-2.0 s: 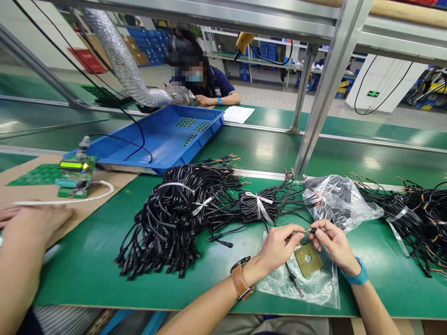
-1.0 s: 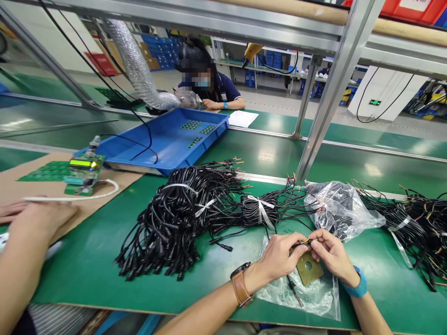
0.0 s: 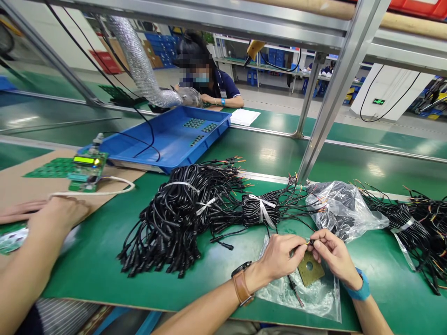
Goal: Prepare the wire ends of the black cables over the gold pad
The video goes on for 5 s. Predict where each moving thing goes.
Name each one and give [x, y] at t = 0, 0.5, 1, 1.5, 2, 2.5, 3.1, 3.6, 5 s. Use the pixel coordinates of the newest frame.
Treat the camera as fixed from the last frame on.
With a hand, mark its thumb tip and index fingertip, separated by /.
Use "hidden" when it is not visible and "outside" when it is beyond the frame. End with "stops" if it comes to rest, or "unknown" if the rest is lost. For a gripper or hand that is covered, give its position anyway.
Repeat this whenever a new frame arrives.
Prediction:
left hand: [303, 245]/[308, 251] [302, 245]/[306, 251] [304, 247]/[303, 254] [305, 248]/[306, 252] [304, 247]/[302, 255] [302, 248]/[299, 258] [302, 249]/[304, 249] [299, 243]/[299, 248] [296, 246]/[300, 254]
right hand: [315, 242]/[312, 241] [313, 241]/[311, 241] [313, 241]/[311, 241] [315, 240]/[312, 240] [314, 241]/[312, 240] [313, 244]/[310, 243] [310, 246]/[308, 242] [310, 246]/[308, 243] [304, 250]/[307, 252]

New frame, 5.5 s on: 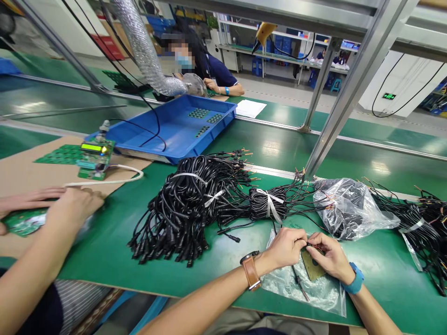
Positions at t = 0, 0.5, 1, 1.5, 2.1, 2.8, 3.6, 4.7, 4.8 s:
black cable with stripped wire ends: [305, 243] [308, 242] [306, 241] [307, 238] [306, 239] [303, 264] stops
black cable with stripped wire ends: hidden hidden hidden hidden hidden hidden [290, 216] [314, 248] [314, 248]
small black cable sleeve: [308, 243] [311, 242] [308, 242] [309, 240] [309, 240] [300, 264] [300, 264] hidden hidden
left hand: [302, 243]/[303, 250] [304, 242]/[308, 246] [300, 242]/[303, 248] [303, 239]/[306, 242] [303, 240]/[304, 245] [303, 233]/[307, 234] [301, 231]/[301, 237] [304, 249]/[302, 252] [305, 250]/[302, 252]
right hand: [309, 248]/[311, 251] [311, 245]/[312, 246] [308, 246]/[310, 249] [310, 244]/[309, 242] [308, 246]/[307, 244] [336, 232]/[336, 225] [339, 223]/[341, 222] [325, 242]/[322, 249] [322, 244]/[322, 252]

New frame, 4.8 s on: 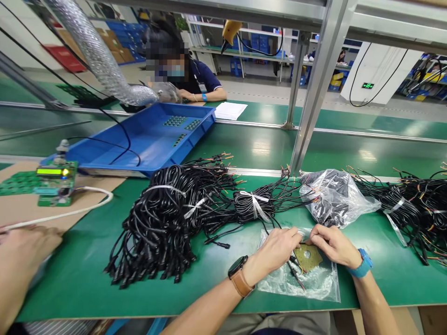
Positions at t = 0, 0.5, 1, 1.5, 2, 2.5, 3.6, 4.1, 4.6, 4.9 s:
black cable with stripped wire ends: [305, 242] [302, 244] [301, 244] [305, 239] [309, 243] [302, 227] [298, 233] [300, 232] [298, 235] [296, 231]
small black cable sleeve: hidden hidden hidden [319, 219] [312, 221] [309, 226] [305, 233] [304, 232] [300, 236] [302, 231]
left hand: [297, 244]/[295, 247] [295, 242]/[294, 245] [296, 241]/[291, 244] [300, 242]/[303, 237] [306, 245]/[313, 243] [295, 230]/[303, 228] [298, 233]/[303, 238] [295, 234]/[296, 236] [291, 235]/[294, 239] [295, 232]/[297, 234]
right hand: [311, 237]/[312, 244] [311, 237]/[310, 244] [309, 237]/[308, 245] [321, 220]/[318, 219] [315, 224]/[311, 221] [311, 229]/[309, 225] [306, 236]/[303, 233] [306, 235]/[303, 232] [301, 240]/[298, 241] [303, 235]/[301, 234]

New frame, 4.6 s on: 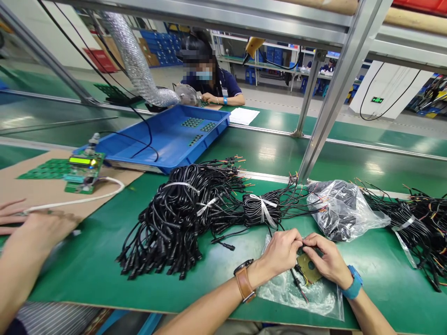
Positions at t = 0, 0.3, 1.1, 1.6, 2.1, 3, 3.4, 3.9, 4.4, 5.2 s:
left hand: [296, 243]/[299, 247] [301, 240]/[303, 243] [296, 243]/[300, 248] [300, 242]/[303, 245] [296, 245]/[299, 251] [297, 242]/[299, 249] [297, 243]/[298, 250] [300, 244]/[302, 251] [301, 240]/[304, 236] [296, 234]/[298, 235]
right hand: [306, 249]/[303, 249] [309, 244]/[307, 242] [306, 247]/[306, 250] [306, 246]/[307, 247] [304, 250]/[305, 255] [305, 247]/[306, 250] [303, 248]/[303, 250] [338, 229]/[334, 225] [335, 223]/[337, 215] [331, 223]/[334, 223]

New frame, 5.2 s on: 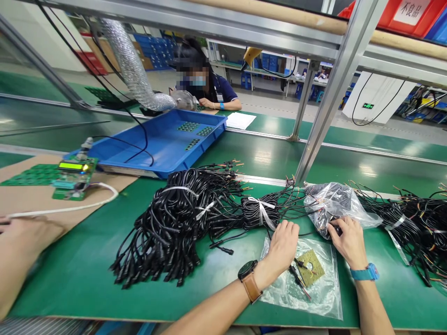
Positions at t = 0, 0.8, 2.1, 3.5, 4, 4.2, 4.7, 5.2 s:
black cable with stripped wire ends: [285, 221] [281, 231] [306, 247] [306, 254] [310, 247] [309, 248] [303, 236] [304, 239]
small black cable sleeve: hidden [338, 220] hidden hidden [326, 226] [318, 228] [309, 236] [310, 239]
left hand: [294, 236]/[297, 237] [295, 251]/[296, 257] [302, 252]/[298, 253] [300, 253]/[294, 257] [303, 248]/[307, 248] [308, 250]/[313, 247] [303, 239]/[306, 240] [303, 240]/[307, 241]
right hand: [328, 225]/[331, 224] [337, 224]/[334, 218] [315, 242]/[313, 255] [314, 242]/[311, 255] [327, 231]/[324, 227] [320, 232]/[318, 227] [312, 240]/[308, 236] [310, 242]/[309, 237]

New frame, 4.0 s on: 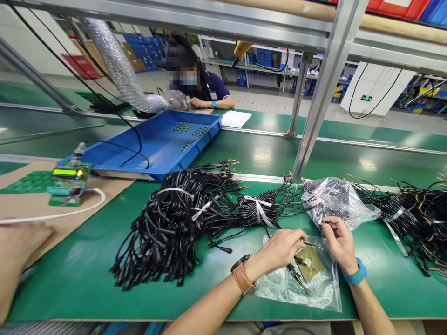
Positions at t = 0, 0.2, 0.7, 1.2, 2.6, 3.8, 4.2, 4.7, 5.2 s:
black cable with stripped wire ends: [308, 243] [307, 243] [301, 232] [302, 235] stops
small black cable sleeve: [323, 221] [316, 223] [307, 231] [308, 235] [307, 236] [304, 237] stops
left hand: [302, 244]/[305, 243] [306, 246]/[311, 243] [301, 235]/[304, 235] [301, 236]/[305, 237] [300, 237]/[302, 239] [300, 239]/[301, 242] [298, 237]/[301, 242] stops
right hand: [325, 226]/[322, 223] [318, 228]/[316, 222] [310, 235]/[306, 231] [308, 238]/[307, 232] [308, 239]/[308, 236] [306, 240]/[306, 239] [306, 240]/[304, 240] stops

